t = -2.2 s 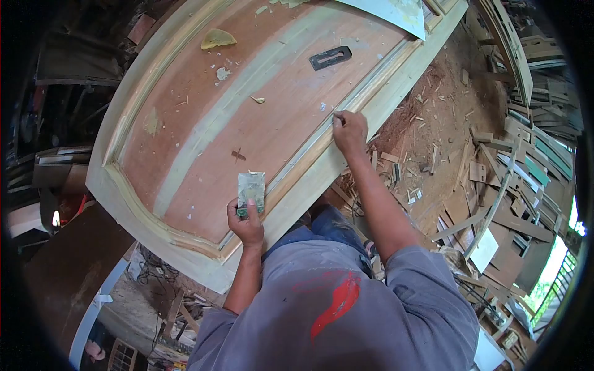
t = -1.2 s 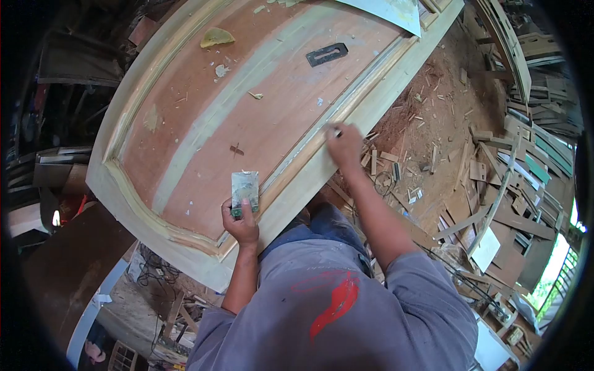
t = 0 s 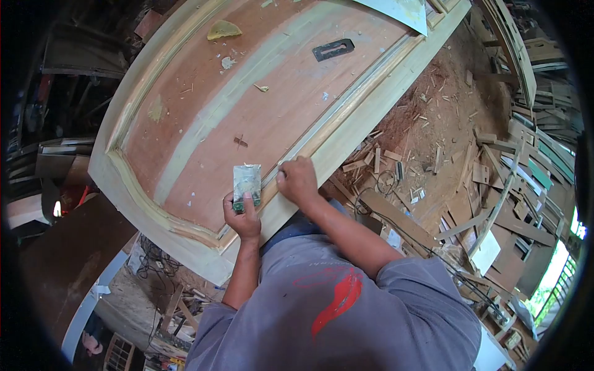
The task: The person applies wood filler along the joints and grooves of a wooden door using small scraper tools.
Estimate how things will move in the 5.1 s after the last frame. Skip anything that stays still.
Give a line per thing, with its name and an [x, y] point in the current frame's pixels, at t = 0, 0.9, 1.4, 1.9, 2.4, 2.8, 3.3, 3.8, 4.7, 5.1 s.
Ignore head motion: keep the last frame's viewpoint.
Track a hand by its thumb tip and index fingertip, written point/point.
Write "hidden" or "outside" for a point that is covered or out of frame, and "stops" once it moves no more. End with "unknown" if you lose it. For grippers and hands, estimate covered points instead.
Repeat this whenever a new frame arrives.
wide metal scraper with green grip: [246, 186] [269, 188] [272, 182] [292, 188] [288, 188] [284, 191] [197, 201] [192, 258] [291, 268] [294, 270]
small narrow filler scraper: [280, 168] [291, 168] [308, 180] [325, 164] [345, 150] [316, 174] [297, 180] [229, 219] [217, 239] [217, 242]
left hand: [246, 193]/[240, 194] [253, 187]/[263, 182] [257, 184]/[267, 177] [273, 188]/[285, 169] [273, 190]/[276, 171] [274, 193]/[275, 176] [196, 209]/[187, 200] [193, 267]/[190, 261] [296, 273]/[292, 272] [299, 275]/[295, 273]
right hand: [282, 175]/[283, 172] [300, 177]/[292, 170] [324, 187]/[315, 180] [331, 161]/[320, 158] [357, 157]/[352, 147] [333, 179]/[324, 175] [302, 185]/[300, 179] [236, 218]/[230, 218] [224, 237]/[222, 239] [221, 240]/[220, 240]

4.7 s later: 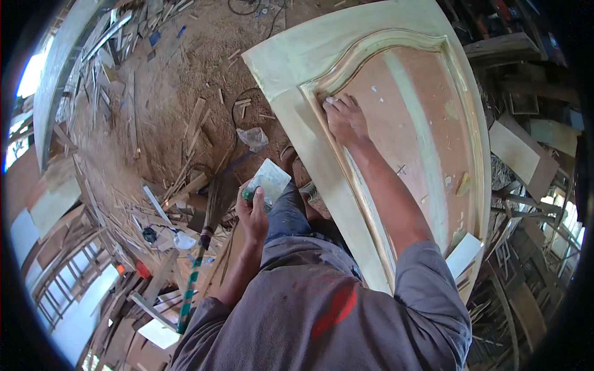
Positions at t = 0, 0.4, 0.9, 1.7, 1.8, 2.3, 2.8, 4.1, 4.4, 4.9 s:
wide metal scraper with green grip: [266, 183] [262, 186] [261, 174] [264, 177] [262, 176] [269, 180] [276, 181] [287, 187] [333, 205] [419, 272]
small narrow filler scraper: [330, 101] [331, 103] [323, 101] [329, 105] [326, 105] [348, 150] [338, 117] [361, 183] [411, 210] [443, 295]
left hand: [258, 189]/[256, 181] [254, 191]/[253, 184] [252, 179]/[252, 171] [255, 183]/[254, 173] [253, 183]/[252, 173] [259, 186]/[258, 176] [265, 185]/[264, 175] [276, 192]/[276, 181] [318, 204]/[324, 195] [421, 262]/[420, 264]
right hand: [330, 113]/[327, 107] [334, 110]/[332, 108] [331, 108]/[327, 107] [339, 113]/[332, 110] [336, 113]/[330, 110] [357, 157]/[351, 157] [345, 124]/[340, 120] [372, 188]/[365, 184] [414, 219]/[414, 211] [433, 298]/[443, 299]

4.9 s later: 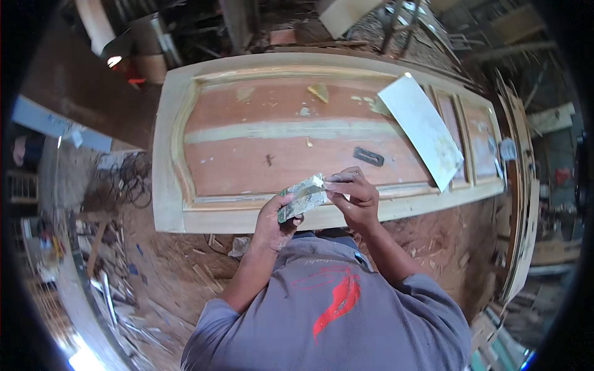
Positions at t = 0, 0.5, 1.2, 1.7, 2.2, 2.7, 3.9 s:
wide metal scraper with green grip: [303, 197] [326, 185] [379, 162] [391, 164] [393, 164] stops
small narrow filler scraper: [326, 182] [360, 208] [460, 167] [454, 151] [448, 152] [444, 156] [457, 147]
left hand: [285, 195]/[296, 193] [312, 180]/[320, 177] [377, 163]/[374, 160] [390, 164]/[384, 163] [392, 164]/[387, 163] stops
right hand: [329, 193]/[326, 185] [366, 213]/[368, 207] [459, 168]/[459, 166] [456, 153]/[455, 150] [450, 155]/[448, 152] [446, 156]/[445, 154] [457, 146]/[457, 145]

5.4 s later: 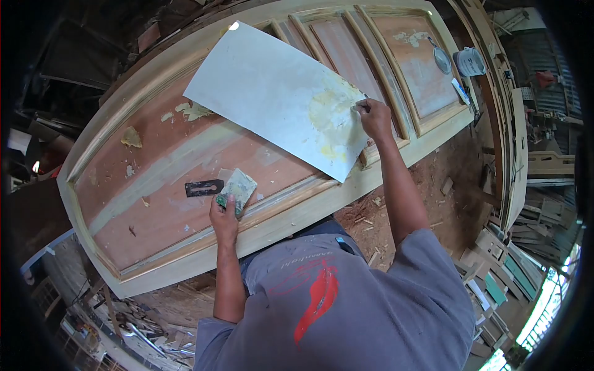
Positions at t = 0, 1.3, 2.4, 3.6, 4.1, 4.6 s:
wide metal scraper with green grip: [237, 191] [173, 282] [150, 309] [171, 313] stops
small narrow filler scraper: [359, 108] [174, 236] [134, 274] [149, 266] [121, 276] [131, 275]
left hand: [231, 196]/[228, 192] [177, 283]/[175, 275] [160, 307]/[159, 305] [180, 309]/[180, 306] stops
right hand: [358, 107]/[360, 103] [179, 236]/[173, 233] [134, 272]/[132, 273] [148, 264]/[148, 265] [120, 276]/[120, 276] [129, 273]/[131, 273]

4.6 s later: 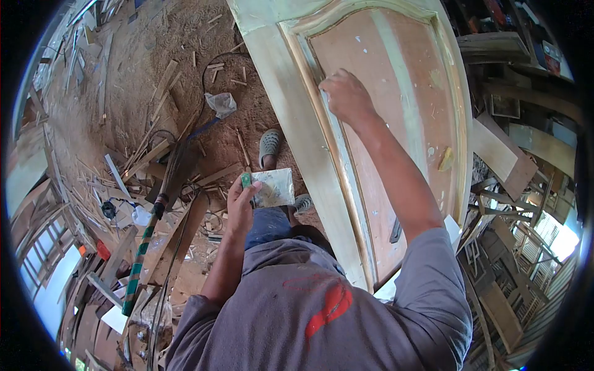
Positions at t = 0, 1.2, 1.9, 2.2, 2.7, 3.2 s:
wide metal scraper with green grip: [270, 188] [317, 236] [401, 236] [397, 210] [402, 214] [410, 239]
small narrow filler scraper: [323, 88] [390, 229] [384, 290] [379, 274] [367, 292] [370, 309]
left hand: [256, 184]/[257, 181] [294, 221]/[299, 213] [391, 216]/[390, 210] [386, 194]/[385, 185] [394, 190]/[406, 178] [395, 280]/[394, 273]
right hand: [332, 92]/[325, 90] [391, 235]/[390, 230] [384, 292]/[384, 289] [379, 279]/[378, 275] [369, 295]/[367, 291] [370, 313]/[370, 309]

